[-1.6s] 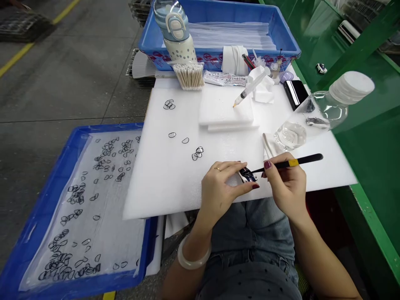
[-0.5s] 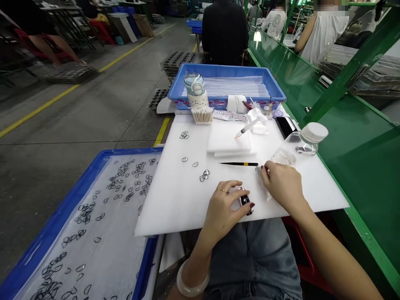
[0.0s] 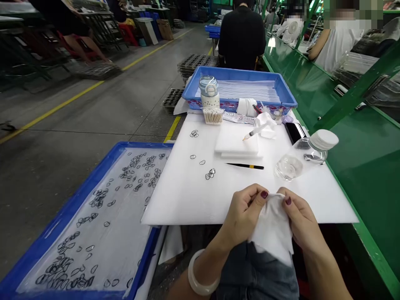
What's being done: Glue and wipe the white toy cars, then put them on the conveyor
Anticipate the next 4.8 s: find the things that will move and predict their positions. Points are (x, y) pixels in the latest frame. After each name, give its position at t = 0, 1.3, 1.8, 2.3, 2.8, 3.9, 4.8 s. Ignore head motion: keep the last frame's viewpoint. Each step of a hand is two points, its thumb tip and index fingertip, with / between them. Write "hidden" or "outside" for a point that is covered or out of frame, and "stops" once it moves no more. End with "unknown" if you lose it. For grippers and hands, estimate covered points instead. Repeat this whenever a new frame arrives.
white wiping cloth: (273, 227) hidden hidden (268, 201) (263, 194) (261, 206) (265, 202)
small black-rimmed clear window piece: hidden hidden (223, 195) (236, 199) (237, 202) hidden hidden
left hand: (269, 192)/(271, 205) (200, 190)/(206, 195) (222, 199)/(225, 192) (237, 200)/(239, 196) (240, 202)/(240, 198) (245, 207)/(246, 197) (247, 212)/(255, 194)

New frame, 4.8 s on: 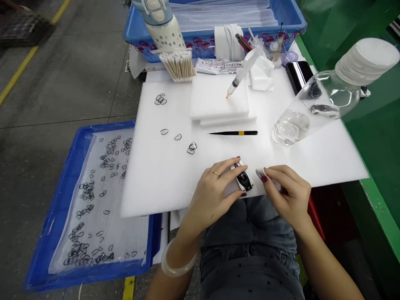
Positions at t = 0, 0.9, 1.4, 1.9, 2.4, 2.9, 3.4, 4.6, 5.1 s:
white and black toy car: (242, 178) (247, 175) outside outside outside outside hidden hidden hidden
white and black toy car: hidden (372, 98) (372, 98) (393, 106) (230, 178) (245, 178) (242, 169) (245, 173) (240, 171)
white wiping cloth: (262, 175) (315, 159) (315, 159) (315, 159) (315, 159) (315, 159) hidden hidden (300, 164)
clear glue syringe: (244, 73) (244, 73) (244, 73) (244, 73) (244, 73) (245, 69) (289, 144) (348, 118) (228, 77)
left hand: (242, 188)/(249, 167) (233, 175)/(242, 165) (238, 180)/(241, 169) (238, 182)/(240, 170) (228, 187)/(229, 170) (247, 183)/(245, 166) (248, 172)/(245, 163) (252, 178)/(244, 165) (243, 178)/(243, 162)
right hand: (265, 178)/(259, 174) (256, 178)/(252, 160) outside (398, 103)/outside (243, 147)/(235, 132) (231, 85)/(226, 85) (362, 109)/(283, 166) unknown

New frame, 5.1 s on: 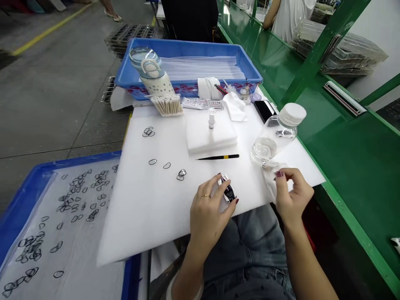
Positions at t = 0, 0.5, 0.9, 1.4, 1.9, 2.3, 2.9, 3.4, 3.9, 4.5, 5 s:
white wiping cloth: (273, 177) (273, 178) (278, 175) (305, 198) (245, 206) (232, 195) (238, 206) (244, 185) (241, 187) (242, 186) (233, 200)
small black-rimmed clear window piece: hidden hidden (181, 175) (175, 174) (234, 196) (225, 204) (224, 205) (226, 191) hidden hidden hidden
left hand: (231, 196)/(229, 182) (224, 193)/(223, 181) (177, 180)/(179, 172) (172, 174)/(179, 173) (232, 198)/(239, 190) (221, 202)/(225, 196) (222, 204)/(222, 199) (225, 194)/(227, 189) (225, 192)/(224, 182) (228, 198)/(229, 175) (220, 192)/(229, 182)
right hand: (275, 174)/(273, 179) (280, 165)/(279, 168) (290, 168)/(289, 178) (315, 178)/(310, 187) (235, 196)/(235, 206) (236, 202)/(228, 201) (242, 208)/(235, 208) (242, 187)/(237, 185) (234, 186)/(232, 186) (241, 187)/(238, 186) (233, 205)/(229, 203)

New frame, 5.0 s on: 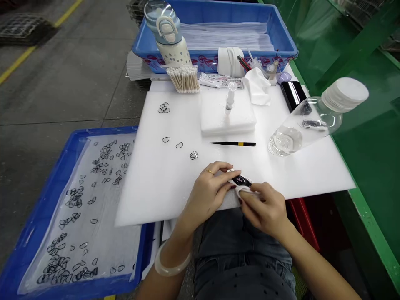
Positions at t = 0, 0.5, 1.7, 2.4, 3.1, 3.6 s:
white and black toy car: (314, 125) (314, 125) (299, 196) (236, 185) (236, 174) (237, 174)
white wiping cloth: (242, 192) (322, 177) stops
clear glue syringe: (231, 97) (231, 97) (231, 97) (228, 106) (275, 156) (273, 160)
left hand: (230, 181)/(242, 172) (224, 178)/(234, 162) (232, 195)/(237, 163) (236, 190)/(238, 172) (244, 177)/(236, 166) (243, 177)/(236, 166)
right hand: (243, 198)/(238, 195) (240, 185)/(241, 164) (289, 201)/(305, 166) (219, 103)/(221, 112) (326, 126)/(271, 172) (322, 130)/(270, 177)

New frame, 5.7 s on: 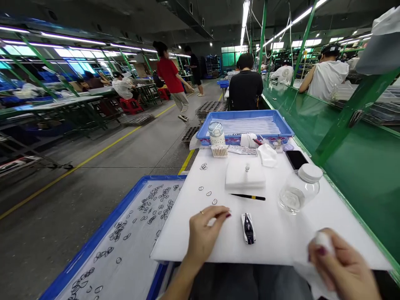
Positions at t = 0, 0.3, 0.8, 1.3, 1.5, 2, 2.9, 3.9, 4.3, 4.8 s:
white wiping cloth: (319, 265) (270, 277) (258, 275) (270, 253) (269, 254) (264, 227) (257, 229) (260, 227) (257, 230) (259, 233)
small black-rimmed clear window piece: (228, 212) (263, 243) (254, 238) (242, 230) (242, 228) (237, 227) (240, 231) (246, 230) hidden hidden
left hand: (227, 212)/(230, 213) (265, 251)/(271, 256) (257, 241)/(260, 235) (242, 225)/(246, 226) (241, 224)/(245, 225) (239, 226)/(242, 224) (241, 230)/(240, 229) (243, 233)/(247, 227) (243, 231)/(245, 222) (242, 230)/(245, 223)
right hand: (313, 243)/(311, 254) (263, 237)/(260, 258) (256, 230)/(253, 247) (264, 230)/(268, 239) (261, 232)/(267, 247) (266, 233)/(259, 227) (257, 235)/(253, 237) (261, 228)/(257, 227) (255, 230)/(254, 230) (253, 230)/(255, 232)

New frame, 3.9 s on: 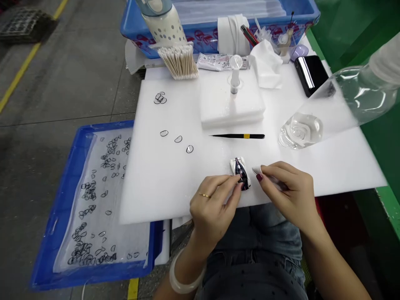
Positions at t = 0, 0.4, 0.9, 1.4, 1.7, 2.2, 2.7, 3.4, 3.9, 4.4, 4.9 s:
white wiping cloth: (259, 173) (253, 175) (256, 178) (259, 180) (250, 183) (261, 183) (248, 197) (261, 178) (263, 179) (251, 186) (373, 148)
left hand: (236, 183)/(242, 177) (236, 180)/(238, 170) (233, 179)/(237, 170) (242, 181)/(241, 168) (235, 180)/(241, 169) (233, 180)/(243, 169) (232, 179)/(242, 169) (233, 180)/(242, 169) (235, 182)/(242, 170) (235, 181)/(242, 170) (236, 177)/(242, 166)
right hand: (261, 176)/(256, 174) (251, 176)/(250, 177) (249, 176)/(252, 178) (262, 185)/(259, 185) (250, 189)/(247, 188) (263, 187)/(261, 186) (251, 202)/(247, 202) (264, 181)/(260, 181) (264, 182)/(260, 180) (252, 188)/(247, 186) (357, 157)/(365, 138)

